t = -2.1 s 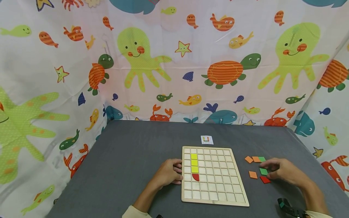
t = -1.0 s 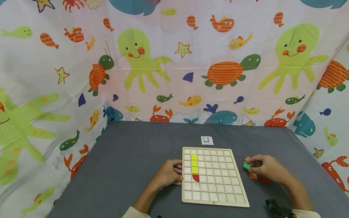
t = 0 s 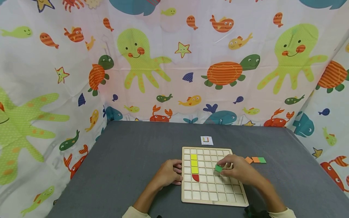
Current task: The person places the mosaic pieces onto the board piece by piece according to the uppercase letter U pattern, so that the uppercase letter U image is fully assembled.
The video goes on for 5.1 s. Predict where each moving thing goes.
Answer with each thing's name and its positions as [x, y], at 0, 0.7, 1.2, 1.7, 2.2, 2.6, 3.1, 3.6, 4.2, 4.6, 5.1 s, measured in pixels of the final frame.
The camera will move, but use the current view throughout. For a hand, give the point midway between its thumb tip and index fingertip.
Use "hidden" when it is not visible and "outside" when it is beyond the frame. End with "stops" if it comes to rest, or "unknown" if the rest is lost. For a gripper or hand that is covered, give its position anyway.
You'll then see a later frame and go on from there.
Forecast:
green square tile: [219, 168] [207, 177] [204, 178] stops
right hand: [218, 169] [207, 177] [204, 178] [204, 177] [208, 173] [220, 164] [240, 157] [252, 157] [258, 159] [263, 161] [263, 162]

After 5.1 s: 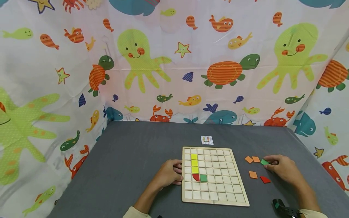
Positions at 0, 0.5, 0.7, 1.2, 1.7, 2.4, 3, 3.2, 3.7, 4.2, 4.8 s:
green square tile: [264, 162] [260, 160] [255, 160] [239, 162] [227, 166] [214, 175] [211, 178] stops
right hand: [264, 162] [259, 160] [253, 159] [238, 162] [226, 166] [213, 174] [209, 178] [209, 178] [210, 177] [211, 175] [217, 171]

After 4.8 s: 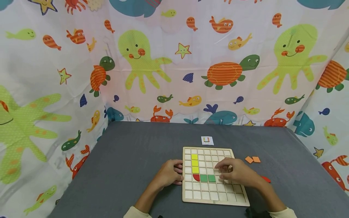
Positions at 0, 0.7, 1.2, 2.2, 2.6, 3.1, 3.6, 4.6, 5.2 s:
red quarter-circle tile: [267, 179] hidden hidden [266, 181] [264, 181] [252, 178] [237, 177] [220, 177] [219, 178]
right hand: [217, 171] [240, 170] [252, 172] [262, 179] [261, 179] [249, 177] [234, 176] [217, 177] [218, 177]

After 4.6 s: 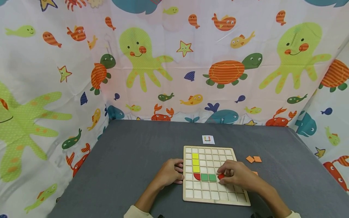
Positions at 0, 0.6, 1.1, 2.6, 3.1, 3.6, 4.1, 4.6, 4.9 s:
orange square tile: [256, 173] [256, 173] [256, 173] [256, 173] [256, 173] [255, 174] [254, 174] [248, 171] [240, 170]
right hand: [218, 177] [219, 176] [218, 177] [238, 172] [247, 171] [253, 173] [253, 174] [246, 170] [238, 170]

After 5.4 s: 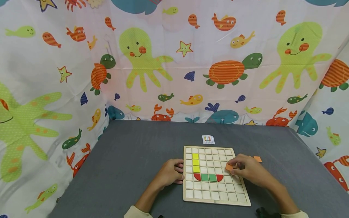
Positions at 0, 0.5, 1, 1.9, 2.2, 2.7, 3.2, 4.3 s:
orange square tile: [229, 167] [222, 167] [220, 169] stops
right hand: [228, 167] [222, 167] [220, 168] [220, 168] [224, 165] [236, 159] [247, 157] [256, 160]

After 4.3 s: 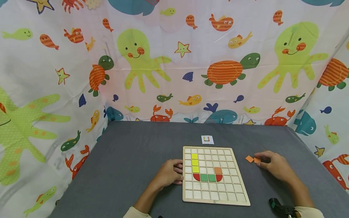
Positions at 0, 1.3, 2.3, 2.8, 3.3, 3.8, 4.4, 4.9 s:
orange square tile: [257, 160] [251, 159] [231, 161] [222, 161] [218, 162] stops
right hand: [255, 159] [250, 159] [229, 161] [220, 161] [216, 162] [216, 162] [217, 162] [223, 158]

